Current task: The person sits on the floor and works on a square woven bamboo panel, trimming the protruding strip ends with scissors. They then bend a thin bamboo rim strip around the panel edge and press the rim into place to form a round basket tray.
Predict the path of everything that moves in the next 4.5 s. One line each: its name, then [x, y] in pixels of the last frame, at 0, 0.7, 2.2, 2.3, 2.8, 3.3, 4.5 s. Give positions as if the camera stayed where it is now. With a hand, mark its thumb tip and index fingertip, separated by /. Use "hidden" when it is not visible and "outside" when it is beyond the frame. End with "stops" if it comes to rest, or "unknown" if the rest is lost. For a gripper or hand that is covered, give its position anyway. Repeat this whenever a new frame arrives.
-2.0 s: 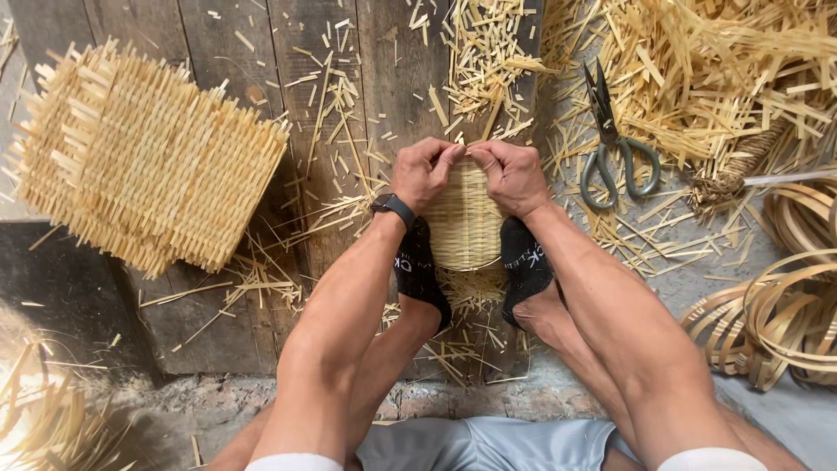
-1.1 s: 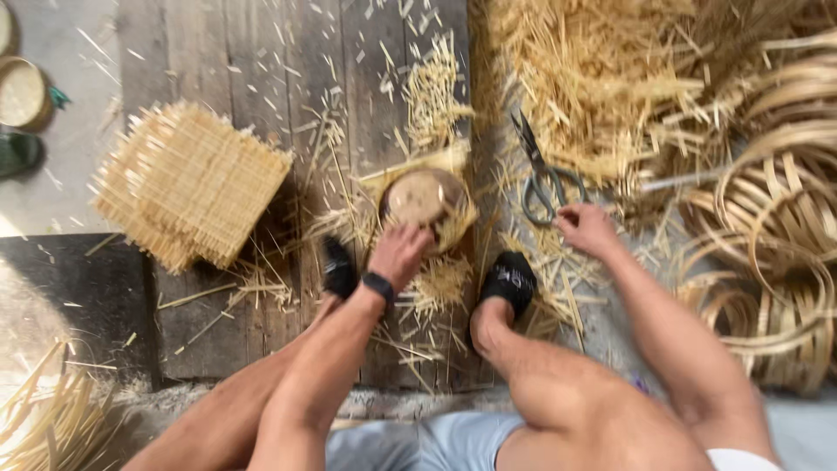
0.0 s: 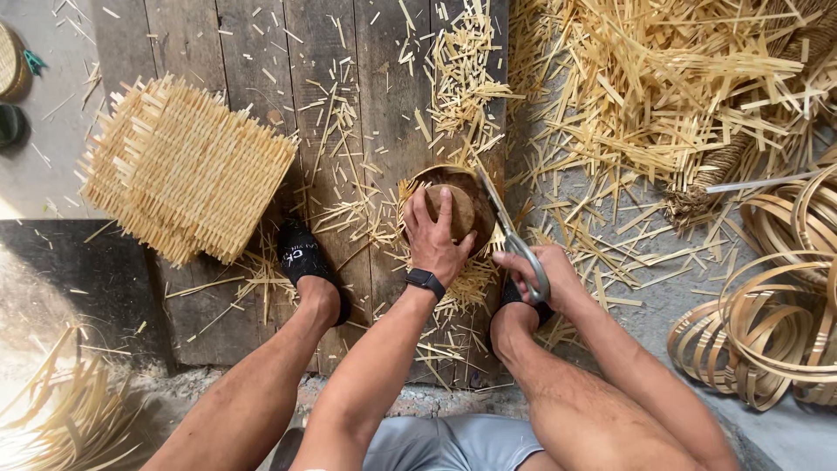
large metal scissors: [510, 235] [548, 224] [540, 208] [539, 207] [550, 214] stops
round dark wooden mold: [449, 211] [467, 220] [476, 222] stops
round woven bamboo tray: [449, 211] [467, 222] [474, 219] [472, 218] [467, 222] stops
left hand: [472, 238]/[447, 187] [488, 243]/[454, 188] [497, 246]/[464, 196] [488, 251]/[466, 198] [485, 260]/[472, 200] [476, 266]/[488, 215] [488, 259]/[484, 208]
right hand: [503, 254]/[512, 264] [565, 228]/[582, 232] [540, 227]/[575, 216] [549, 219]/[574, 217] [566, 221]/[581, 218] [558, 224]/[587, 219] [565, 222]/[579, 222]

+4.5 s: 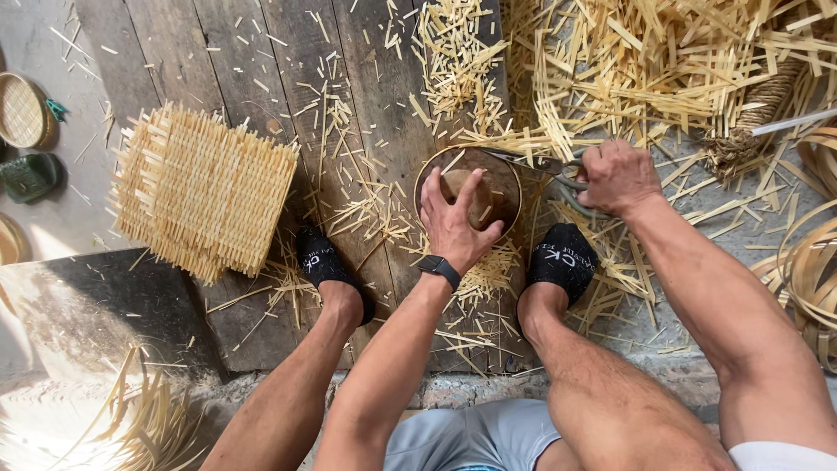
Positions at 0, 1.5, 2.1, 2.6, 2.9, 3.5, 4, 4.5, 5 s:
large metal scissors: [555, 166] [626, 123] stops
round dark wooden mold: [469, 194] [464, 212] [471, 214] [476, 208] [477, 207] [508, 194] [562, 204] [539, 214] [462, 166]
round woven bamboo tray: [469, 194] [466, 212] [474, 214] [478, 208] [477, 207] [487, 173] [403, 178] hidden hidden
left hand: [494, 226]/[479, 172] [465, 163]/[454, 155] [426, 183]/[421, 188] [425, 201]/[429, 205] [457, 241]/[460, 241] [474, 205]/[467, 176] [382, 212]/[392, 220] [484, 114]/[485, 125] [358, 170]/[343, 146]
right hand: [578, 173]/[595, 170] [531, 206]/[539, 188] [520, 221]/[522, 217] [528, 218]/[524, 217] [519, 233]/[518, 232] [486, 212]/[515, 180] [594, 219]/[570, 190] [593, 215]/[545, 207] [492, 182]/[492, 182]

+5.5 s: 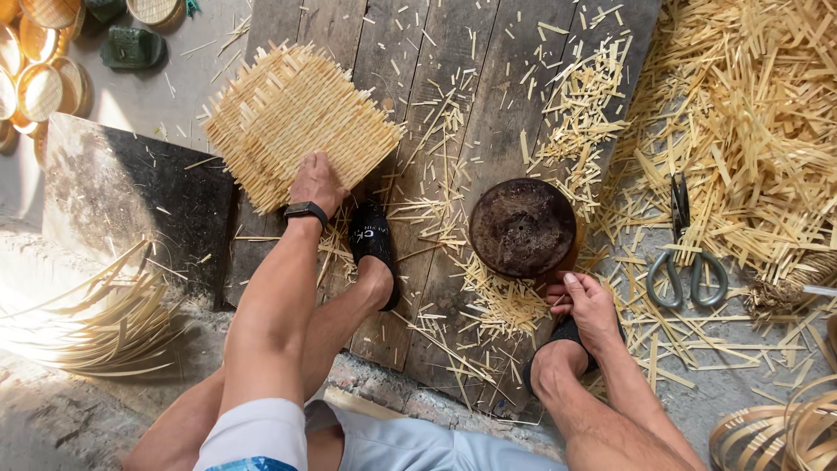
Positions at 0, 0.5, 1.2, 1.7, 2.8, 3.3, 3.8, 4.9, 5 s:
square woven bamboo panel: [311, 127] [317, 131] [540, 227] [526, 232] [514, 236] [523, 236] stops
thin bamboo rim hoop: hidden hidden hidden hidden outside [787, 456] [610, 402] [533, 279] [536, 287]
left hand: [342, 184]/[324, 159] [294, 175]/[292, 179] [466, 217]/[464, 220] [474, 227]/[457, 203] [489, 296]/[527, 259] [592, 236]/[593, 216] [556, 234]/[596, 311] [495, 201]/[492, 229] [499, 202]/[483, 224]
right hand: [570, 277]/[559, 278] [574, 276]/[564, 274] [608, 243]/[582, 240] [570, 244]/[578, 244] outside [822, 419]/[831, 417] [576, 330]/[596, 316] [636, 233]/[609, 254] [621, 233]/[604, 267]

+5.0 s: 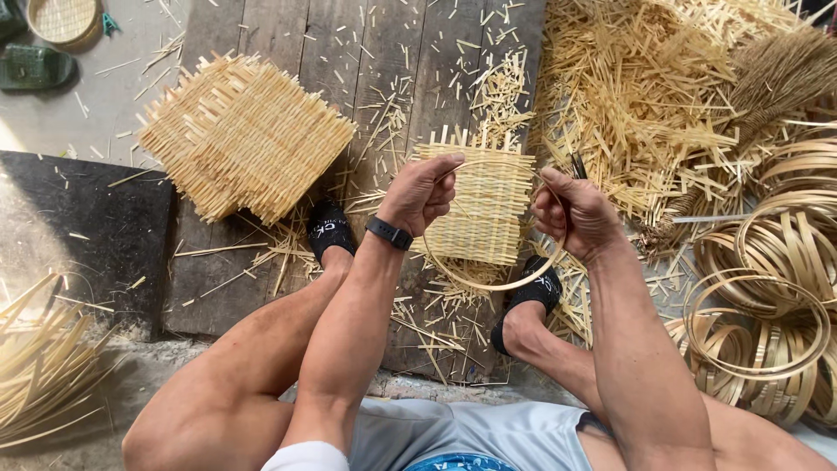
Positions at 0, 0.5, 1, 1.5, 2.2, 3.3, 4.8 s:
large metal scissors: [578, 167] [578, 167] [578, 167] [578, 167] [578, 167] [578, 167] [582, 225]
square woven bamboo panel: [472, 200] [472, 200] [472, 200] [472, 200] [470, 181] [462, 180] [485, 179]
thin bamboo rim hoop: [494, 224] [477, 198] [470, 205] [469, 209] [469, 193] hidden [486, 182]
left hand: [456, 157]/[446, 177] [427, 181]/[425, 179] [422, 204]/[418, 199] [420, 206]/[417, 200] [431, 177]/[426, 175] [480, 142]/[474, 150] [409, 131]/[484, 110]
right hand: [549, 170]/[541, 200] [521, 200]/[525, 198] [513, 209]/[516, 205] [510, 212]/[513, 208] [516, 195]/[522, 190] [482, 152]/[483, 151] [566, 263]/[572, 254]

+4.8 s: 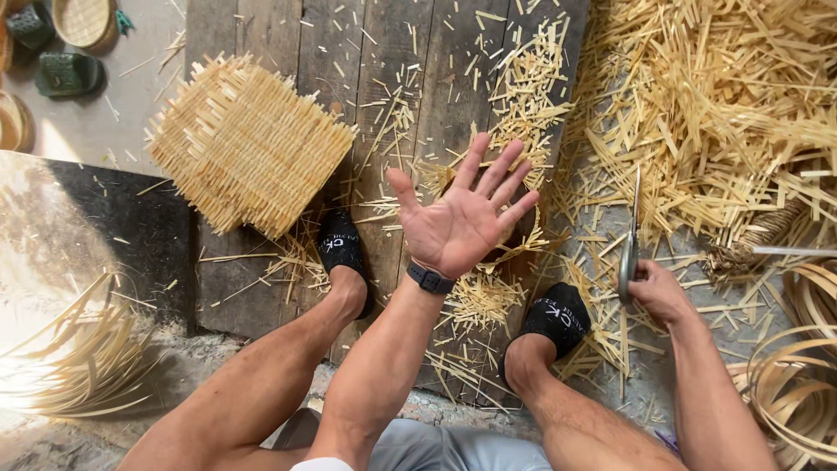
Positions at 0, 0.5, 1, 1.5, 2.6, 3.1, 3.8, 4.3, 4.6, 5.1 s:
large metal scissors: [632, 242] [623, 272] [601, 258] [603, 268] [583, 285] [604, 295] [584, 293] [576, 284] [575, 284] [567, 298]
left hand: [384, 170]/[486, 131] [402, 195]/[489, 153] [440, 237]/[529, 186] [435, 238]/[531, 196] [464, 251]/[526, 208] [437, 235]/[536, 210] [476, 227]/[559, 224] [482, 231]/[568, 238] stops
right hand: [608, 284]/[619, 270] [577, 298]/[592, 290] [526, 286]/[553, 276] [531, 298]/[553, 288] [533, 308]/[546, 296] [537, 308]/[562, 301] [533, 314]/[549, 302] [531, 316]/[545, 293] [531, 316]/[550, 299] [533, 317]/[552, 299]

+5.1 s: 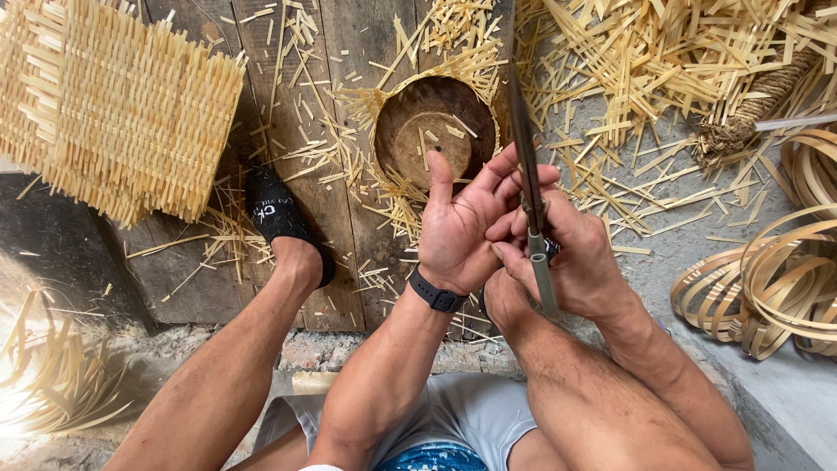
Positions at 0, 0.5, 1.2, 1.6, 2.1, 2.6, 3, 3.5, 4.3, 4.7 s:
large metal scissors: [535, 222] [485, 236] [627, 140] [609, 140] [609, 140] [609, 140] [601, 142] [602, 195] [552, 129] [532, 118]
round dark wooden mold: [435, 136] [435, 136] [435, 136] [435, 136] [435, 136] [435, 136] [435, 136] [447, 141] [458, 149] [453, 150]
square woven bamboo panel: [435, 132] [435, 132] [435, 132] [435, 132] [435, 132] [435, 132] [435, 132] [448, 135] [456, 146] [451, 149]
thin bamboo rim hoop: [435, 136] [435, 136] [435, 136] [435, 136] [435, 136] [435, 136] [435, 136] [447, 141] [457, 149] [453, 150]
left hand: [424, 157]/[528, 147] [431, 156]/[529, 151] [374, 161]/[496, 117] [359, 188]/[476, 133] [364, 253]/[470, 157] [374, 233]/[477, 156] [468, 154]/[432, 117] [479, 177]/[436, 119] [475, 194]/[463, 127] [454, 198]/[465, 131]
right hand: [500, 247]/[520, 223] [501, 250]/[518, 232] [596, 171]/[623, 174] [541, 263]/[556, 228] [495, 269]/[501, 242] [508, 270]/[508, 247] [578, 177]/[610, 164] [576, 210]/[605, 207] [589, 129]/[599, 139] [572, 112]/[583, 122]

